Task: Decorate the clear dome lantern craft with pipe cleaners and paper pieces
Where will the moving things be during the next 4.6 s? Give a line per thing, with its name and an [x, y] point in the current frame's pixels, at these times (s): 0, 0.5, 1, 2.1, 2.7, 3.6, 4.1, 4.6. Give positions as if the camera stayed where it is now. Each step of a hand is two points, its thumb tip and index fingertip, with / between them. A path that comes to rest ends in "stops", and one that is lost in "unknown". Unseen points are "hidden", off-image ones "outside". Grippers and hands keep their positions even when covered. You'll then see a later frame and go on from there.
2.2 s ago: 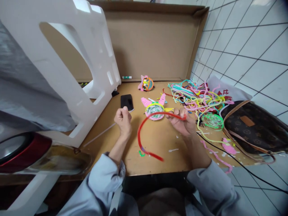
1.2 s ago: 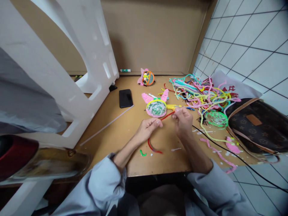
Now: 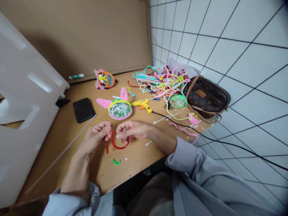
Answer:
long red pipe cleaner: [112, 139] [121, 133] [125, 135] [119, 138] [118, 138] [93, 134] [92, 136] [91, 130]
white paper with red print: [184, 70] [184, 70] [184, 70] [184, 70] [184, 70] [177, 45] [173, 27] hidden
left hand: [113, 127]/[111, 129] [117, 127]/[115, 131] [111, 122]/[112, 126] [115, 124]/[110, 127] [111, 121]/[105, 131] [71, 127]/[70, 129] [64, 127]/[65, 129] [64, 118]/[66, 122]
right hand: [114, 141]/[120, 137] [116, 138]/[122, 130] [116, 133]/[119, 131] [126, 125]/[128, 127] [128, 104]/[120, 100] unknown

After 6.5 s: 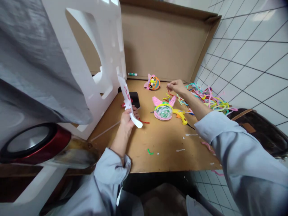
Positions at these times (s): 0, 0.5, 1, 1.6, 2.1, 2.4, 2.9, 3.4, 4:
red-handled scissors: hidden hidden hidden hidden hidden hidden [145, 97] [138, 97] [145, 97]
left hand: [132, 107]/[132, 107] [119, 110]/[106, 101] [148, 114]/[152, 114] [149, 112]/[151, 114] [149, 112]/[150, 112] [148, 110]/[150, 110] [138, 104]/[137, 104] [140, 105]/[142, 103] [148, 107]/[147, 109]
right hand: [165, 85]/[166, 89] [173, 84]/[173, 84] [165, 101]/[168, 100] [160, 97]/[159, 99] unknown

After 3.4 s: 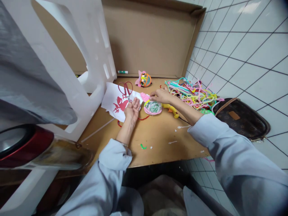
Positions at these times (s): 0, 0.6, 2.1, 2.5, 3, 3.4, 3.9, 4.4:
green dome craft with pink ears: [153, 107] [155, 109] [154, 98] [154, 98] [152, 99] [153, 105] [152, 107] hidden
red-handled scissors: [128, 94] [135, 94] [132, 96] [138, 92] [131, 92] [135, 93] [137, 92] [139, 92]
yellow hot glue gun: [171, 109] [171, 109] [175, 104] [177, 106] stops
left hand: [131, 102]/[133, 100] [139, 103]/[139, 106] [139, 105]/[137, 107] [140, 102]/[138, 104] [135, 101]/[133, 104] [139, 103]/[136, 105] [141, 103]/[138, 105] [143, 102]/[140, 106]
right hand: [150, 98]/[150, 99] [148, 109]/[148, 99] [178, 107]/[179, 103] [164, 102]/[161, 103] [154, 92]/[159, 97] [152, 112]/[157, 102] [153, 116]/[161, 97] unknown

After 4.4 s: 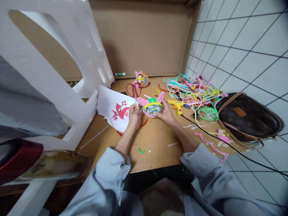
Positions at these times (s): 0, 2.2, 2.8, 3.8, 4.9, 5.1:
red-handled scissors: [134, 94] [158, 99] [158, 99] hidden [158, 98] [158, 98]
pink and orange lion head craft: [142, 80] [146, 77] [151, 81] [152, 81] [155, 81] [155, 81]
left hand: [140, 105]/[137, 108] [148, 79]/[142, 75] [155, 90]/[149, 81] [153, 89]/[149, 79] [156, 90]/[153, 78] [156, 90]/[153, 79]

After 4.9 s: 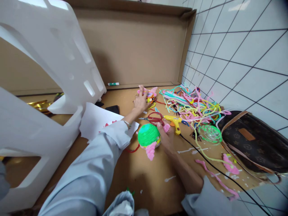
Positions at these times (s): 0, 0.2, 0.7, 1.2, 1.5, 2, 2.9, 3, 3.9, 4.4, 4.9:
left hand: [151, 103]/[148, 90] [151, 103]/[148, 91] [153, 102]/[148, 90] [154, 103]/[149, 90] [154, 103]/[151, 90] [153, 101]/[150, 89] [153, 97]/[147, 86] [153, 100]/[148, 89] [152, 100]/[147, 89] [153, 100]/[148, 89] [152, 104]/[147, 90]

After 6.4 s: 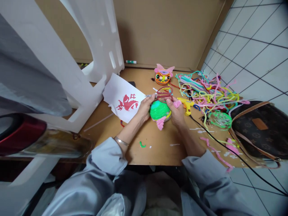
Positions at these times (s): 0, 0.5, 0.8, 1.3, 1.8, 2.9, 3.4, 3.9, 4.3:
green dome craft with pink ears: [160, 112] [160, 114] [161, 111] [159, 110] [159, 108] [158, 107] stops
red-handled scissors: [162, 94] [164, 96] [167, 95] [167, 93] [182, 84] [169, 101] [167, 102] [166, 101] [165, 103]
left hand: [156, 94]/[158, 97] [158, 97]/[157, 103] [161, 109]/[157, 101] [163, 122]/[159, 102] [161, 113]/[155, 99] [157, 111]/[155, 98] [126, 106]/[128, 100] [126, 121]/[129, 116] [120, 117]/[121, 114]
right hand: [167, 100]/[164, 99] [170, 97]/[170, 97] [174, 96]/[173, 98] [172, 97]/[173, 95] [182, 98]/[187, 93] [161, 107]/[167, 95] [161, 107]/[166, 96] [160, 106]/[165, 96] [158, 108]/[162, 96]

